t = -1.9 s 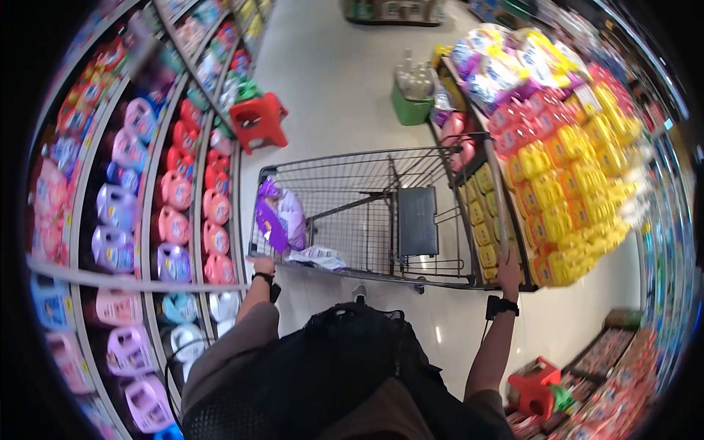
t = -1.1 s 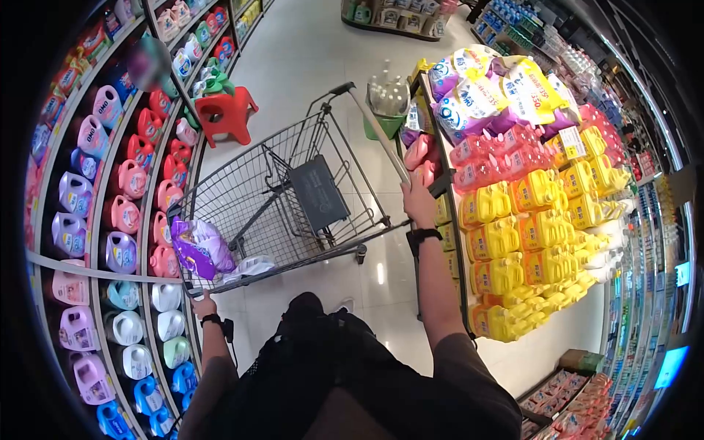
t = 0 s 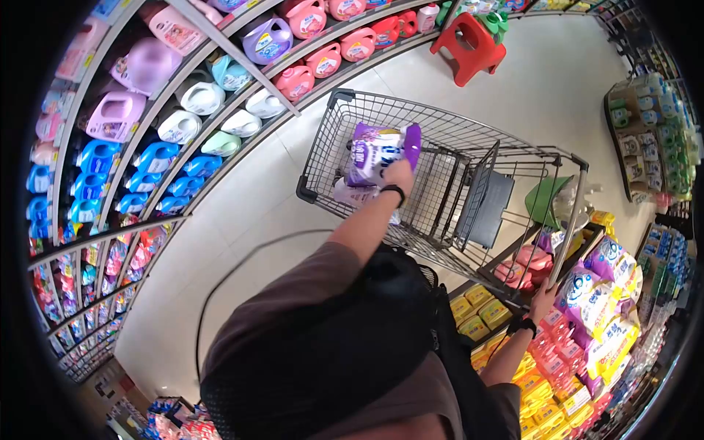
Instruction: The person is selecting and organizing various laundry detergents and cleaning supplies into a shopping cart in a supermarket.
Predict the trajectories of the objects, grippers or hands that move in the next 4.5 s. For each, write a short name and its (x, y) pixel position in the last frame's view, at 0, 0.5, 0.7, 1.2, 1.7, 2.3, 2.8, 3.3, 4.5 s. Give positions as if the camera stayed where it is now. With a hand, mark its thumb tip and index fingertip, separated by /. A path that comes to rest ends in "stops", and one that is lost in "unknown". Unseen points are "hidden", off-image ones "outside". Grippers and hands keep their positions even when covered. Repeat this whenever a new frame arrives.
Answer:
metal shopping cart: (435, 189) (450, 163) (452, 151) (481, 140) (470, 129) (486, 128) (472, 156) (490, 178) (442, 235)
purple detergent bag with yellow top: (381, 154) (413, 142) (423, 139) (463, 126) stops
left hand: (408, 168)/(405, 166) (461, 176)/(455, 173) (444, 181)/(440, 175) (457, 192)/(446, 189) (419, 165)/(416, 155) (383, 159)/(378, 157) (379, 203)/(375, 202) (443, 236)/(438, 242) (441, 307)/(423, 303)
right hand: (548, 276)/(547, 279) (558, 250)/(559, 253) (562, 241)/(567, 244) (573, 215)/(575, 220) (550, 174)/(564, 170) (529, 170)/(523, 170) (550, 198)/(556, 187) (589, 182)/(587, 175) (553, 156)/(554, 151)

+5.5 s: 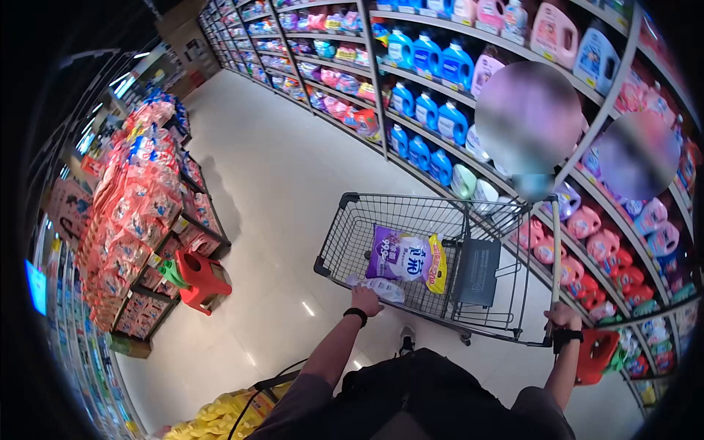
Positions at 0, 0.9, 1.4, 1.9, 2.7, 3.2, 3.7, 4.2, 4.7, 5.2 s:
metal shopping cart: (435, 262) (363, 200) (307, 175) (271, 159) (248, 127) (247, 118) (251, 116) (263, 114) (263, 114) (269, 105)
purple and white Liby soap powder bag: (380, 288) (380, 288) (380, 288) (380, 288) (380, 288) (380, 288) (380, 288) (224, 121) (237, 134) (237, 110)
left hand: (383, 304)/(369, 284) (407, 250)/(401, 241) (311, 254)/(317, 240) (251, 213)/(250, 204) (231, 164)/(230, 163) (262, 128)/(261, 121) (236, 125)/(236, 121) (226, 138)/(226, 131) (228, 133)/(229, 135) (230, 121)/(231, 122)
right hand: (544, 313)/(550, 314) (438, 235)/(454, 244) (363, 198)/(371, 177) (301, 180)/(302, 177) (269, 132)/(267, 129) (262, 115)/(261, 115) (273, 100)/(275, 101) (225, 120)/(228, 121) (240, 132)/(241, 134) (239, 109)/(242, 109)

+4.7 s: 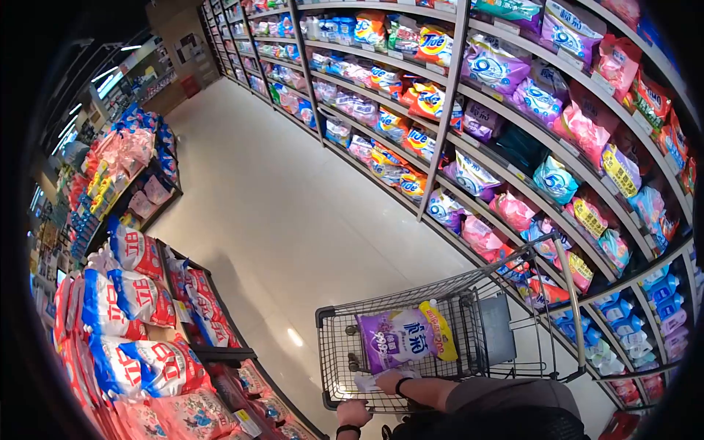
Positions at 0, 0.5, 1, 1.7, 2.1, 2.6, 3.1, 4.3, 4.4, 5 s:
metal shopping cart: (435, 335) (437, 305) (417, 267) (373, 192) (373, 192) (373, 192) (376, 196) (362, 153) (362, 148) (335, 139)
purple and white Liby soap powder bag: (370, 381) (354, 333) (366, 224) (411, 239) (409, 238) (376, 232) (339, 231) (289, 187) (291, 182) (280, 177)
left hand: (370, 407)/(365, 402) (357, 370)/(353, 364) (326, 304)/(326, 297) (376, 232)/(392, 227) (368, 247)/(375, 227) (332, 262)/(324, 237) (301, 266)/(292, 245) (275, 179)/(267, 168) (276, 168)/(270, 159) (262, 149)/(260, 148)
right hand: (383, 382)/(382, 381) (373, 331)/(379, 327) (395, 218)/(392, 209) (450, 208)/(436, 204) (437, 241)/(429, 227) (368, 269)/(379, 241) (440, 236)/(451, 222) (413, 220)/(441, 201) (411, 214)/(438, 195) (382, 183)/(398, 180)

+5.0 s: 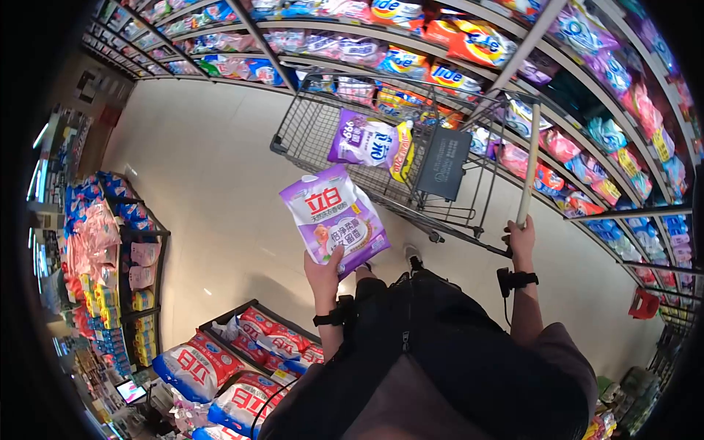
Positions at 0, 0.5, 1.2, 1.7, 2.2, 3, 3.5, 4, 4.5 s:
metal shopping cart: (401, 152) (343, 142) (285, 110) (245, 91) (201, 87) (174, 88) (157, 80) (173, 111) (173, 111)
purple and white Liby soap powder bag: (334, 220) (222, 207) (186, 165) (171, 130) (152, 123) (125, 126) (135, 81) (158, 62) (159, 33)
left hand: (339, 245)/(324, 236) (226, 230)/(218, 224) (184, 182)/(182, 179) (166, 145)/(168, 142) (147, 134)/(149, 132) (122, 139)/(121, 138) (131, 91)/(130, 92) (146, 64)/(147, 65) (155, 39)/(158, 39)
right hand: (510, 220)/(521, 208) (454, 196)/(467, 192) (386, 128)/(399, 133) (300, 98)/(315, 99) (222, 105)/(230, 99) (186, 79)/(201, 59) (167, 89)/(181, 77) (170, 59)/(174, 64) (162, 27)/(164, 26)

